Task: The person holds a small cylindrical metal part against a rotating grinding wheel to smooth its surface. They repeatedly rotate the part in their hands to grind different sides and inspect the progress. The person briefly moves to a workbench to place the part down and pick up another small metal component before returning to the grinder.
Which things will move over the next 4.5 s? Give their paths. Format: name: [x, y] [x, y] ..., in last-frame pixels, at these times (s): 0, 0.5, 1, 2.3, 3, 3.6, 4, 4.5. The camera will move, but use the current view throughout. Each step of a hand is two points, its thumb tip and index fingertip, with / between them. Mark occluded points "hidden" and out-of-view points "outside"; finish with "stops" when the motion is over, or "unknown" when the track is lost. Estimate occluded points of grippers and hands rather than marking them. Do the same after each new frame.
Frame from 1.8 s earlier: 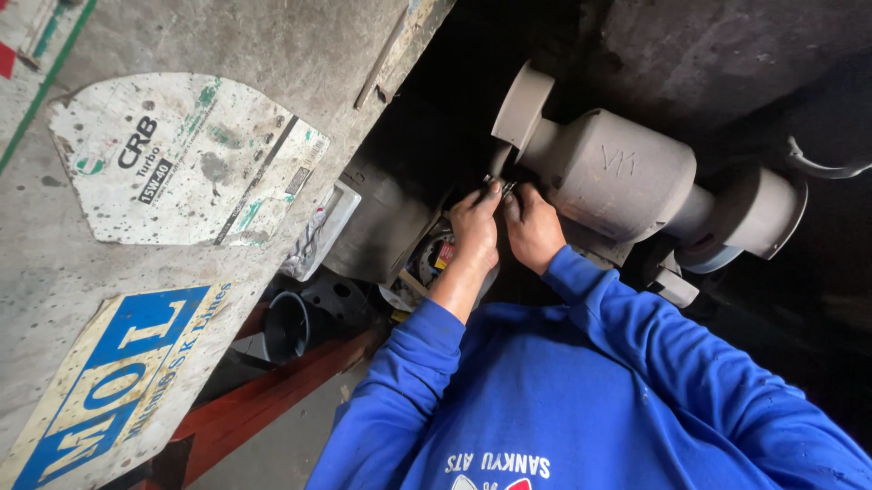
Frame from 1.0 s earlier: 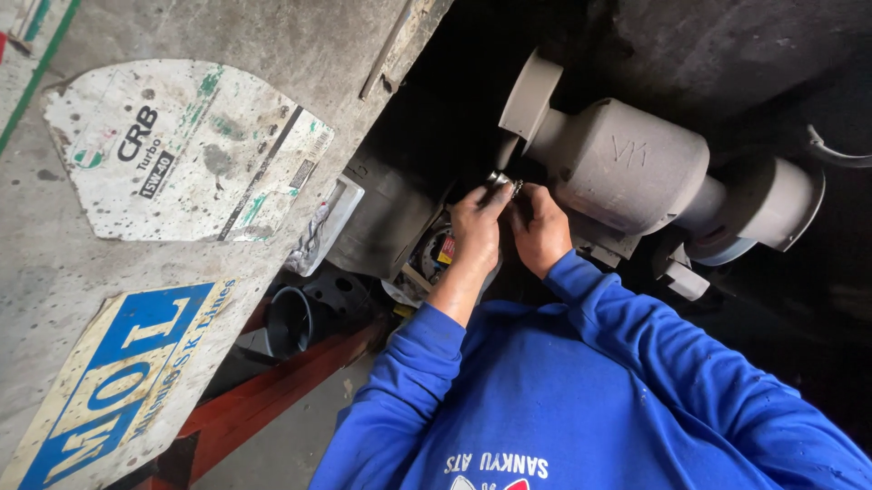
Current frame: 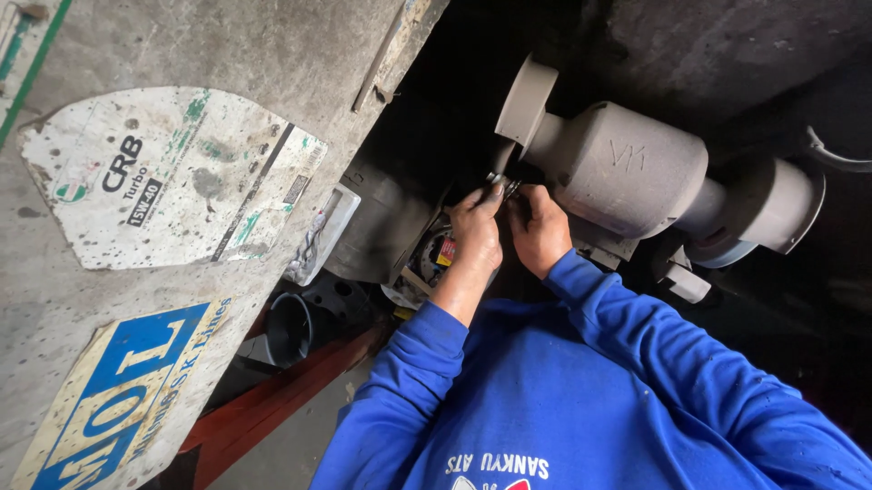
left hand: [509, 180]/[502, 182] [511, 202]/[503, 199] [513, 187]/[506, 191] [503, 198]/[494, 187] [511, 183]/[501, 186] [515, 182]/[511, 185] [510, 187]/[509, 189] [492, 203]/[487, 184]
right hand: [508, 204]/[518, 192] [509, 216]/[517, 204] [507, 192]/[511, 193] [495, 211]/[517, 188] [501, 204]/[517, 182] [503, 207]/[510, 180] [509, 210]/[518, 183] [501, 234]/[505, 211]

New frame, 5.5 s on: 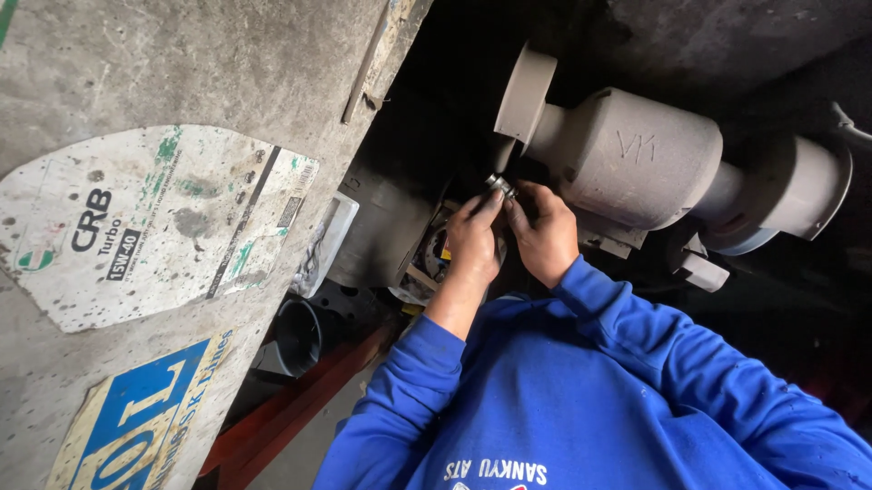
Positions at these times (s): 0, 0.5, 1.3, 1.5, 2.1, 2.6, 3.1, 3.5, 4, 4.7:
small cylindrical metal part: [500, 186] [499, 180] [493, 197] [497, 193] [504, 180] [517, 195] [513, 212] [515, 226] [498, 203] [499, 186]
left hand: [508, 190]/[505, 191] [512, 179]/[510, 182] [504, 205]/[493, 192] [504, 201]/[496, 193] [514, 180]/[507, 182] [521, 207]/[518, 184] [516, 228]/[507, 191] [517, 236]/[513, 207] [507, 212]/[493, 192] [510, 191]/[500, 185]
right hand: [507, 198]/[520, 183] [510, 199]/[517, 177] [503, 222]/[518, 185] [504, 214]/[523, 178] [508, 196]/[526, 176] [517, 216]/[544, 192] [502, 228]/[536, 216] [500, 226]/[532, 223] [490, 226]/[502, 203] [491, 204]/[495, 192]

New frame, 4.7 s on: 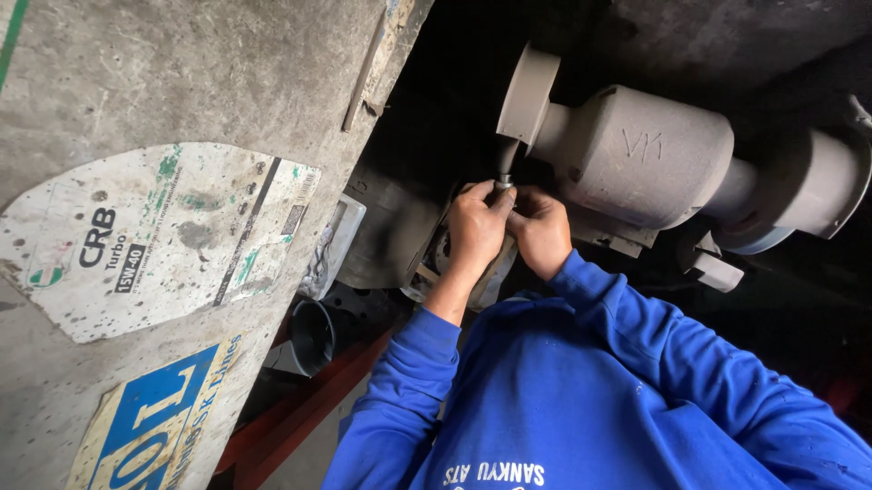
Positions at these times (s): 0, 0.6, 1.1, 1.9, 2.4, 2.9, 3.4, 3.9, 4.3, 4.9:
small cylindrical metal part: [503, 186] [508, 217] [501, 212] [505, 186] [498, 182] [495, 180] [498, 181] [504, 187] [499, 183] [497, 180]
left hand: [514, 191]/[504, 186] [510, 224]/[498, 203] [518, 222]/[502, 209] [505, 186]/[498, 183] [487, 175]/[487, 172] [488, 166]/[483, 175] [489, 167]/[484, 172] [492, 182]/[489, 171] [496, 175]/[494, 172] [492, 169]/[490, 169]
right hand: [495, 205]/[500, 193] [495, 228]/[510, 198] [502, 224]/[520, 201] [508, 201]/[515, 194] [499, 185]/[499, 185] [498, 187]/[500, 182] [505, 192]/[511, 181] [513, 196]/[520, 186] [502, 183]/[502, 186] [498, 180]/[498, 183]

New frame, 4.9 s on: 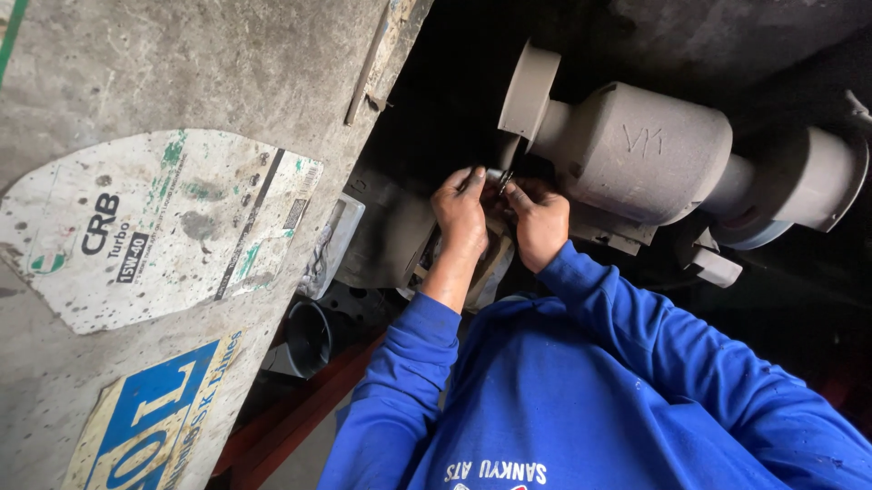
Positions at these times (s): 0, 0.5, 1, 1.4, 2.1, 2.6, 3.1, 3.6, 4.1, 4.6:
small cylindrical metal part: [497, 178] [521, 223] [510, 219] [502, 192] [505, 181] stops
left hand: [492, 168]/[490, 168] [512, 232]/[506, 213] [491, 214]/[484, 202] [493, 181]/[488, 177] [496, 170]/[493, 170] [497, 174]/[494, 169] [486, 173]/[481, 160] [493, 175]/[493, 171] [490, 175]/[489, 175] [486, 174]/[482, 162]
right hand: [499, 178]/[499, 182] [520, 232]/[524, 212] [519, 235]/[525, 215] [511, 196]/[509, 199] [515, 183]/[512, 189] [515, 189]/[510, 194] [504, 194]/[514, 178] [509, 184]/[508, 192] [508, 181]/[503, 194] [504, 189]/[506, 179]

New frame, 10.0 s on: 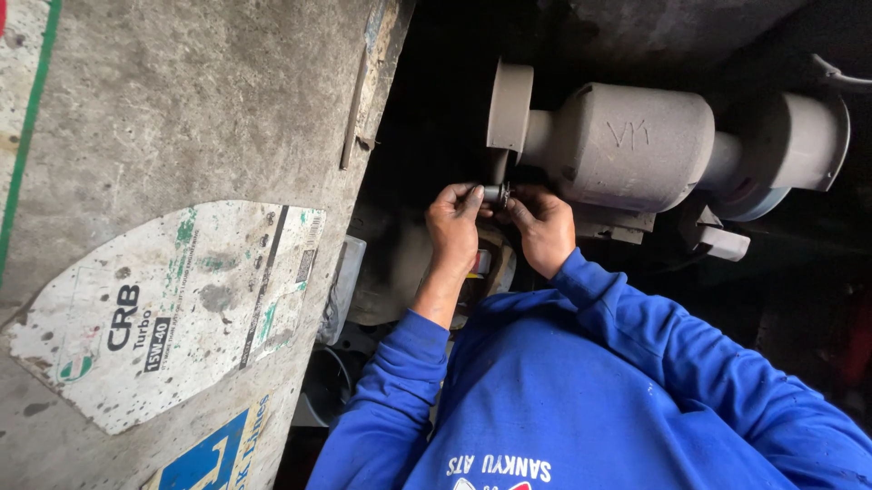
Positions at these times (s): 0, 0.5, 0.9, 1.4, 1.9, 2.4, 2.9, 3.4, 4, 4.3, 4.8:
small cylindrical metal part: [495, 195] [491, 195] [492, 195] [490, 195] [492, 194] [492, 196] [495, 195] [500, 198] [505, 215] [491, 209] [488, 195]
left hand: [480, 187]/[478, 184] [487, 199]/[480, 185] [489, 197]/[484, 187] [478, 188]/[484, 191] [480, 183]/[484, 192] [478, 186]/[483, 191] [483, 182]/[486, 190] [484, 194]/[482, 183] [503, 227]/[497, 202] [483, 211]/[474, 195] [479, 187]/[476, 183]
right hand: [506, 199]/[508, 194] [502, 198]/[500, 195] [500, 191]/[498, 202] [501, 190]/[498, 202] [504, 192]/[501, 199] [506, 194]/[503, 201] [507, 192]/[502, 197] [510, 202]/[502, 197] [508, 218]/[507, 202] [502, 216]/[503, 202] [495, 199]/[494, 191]

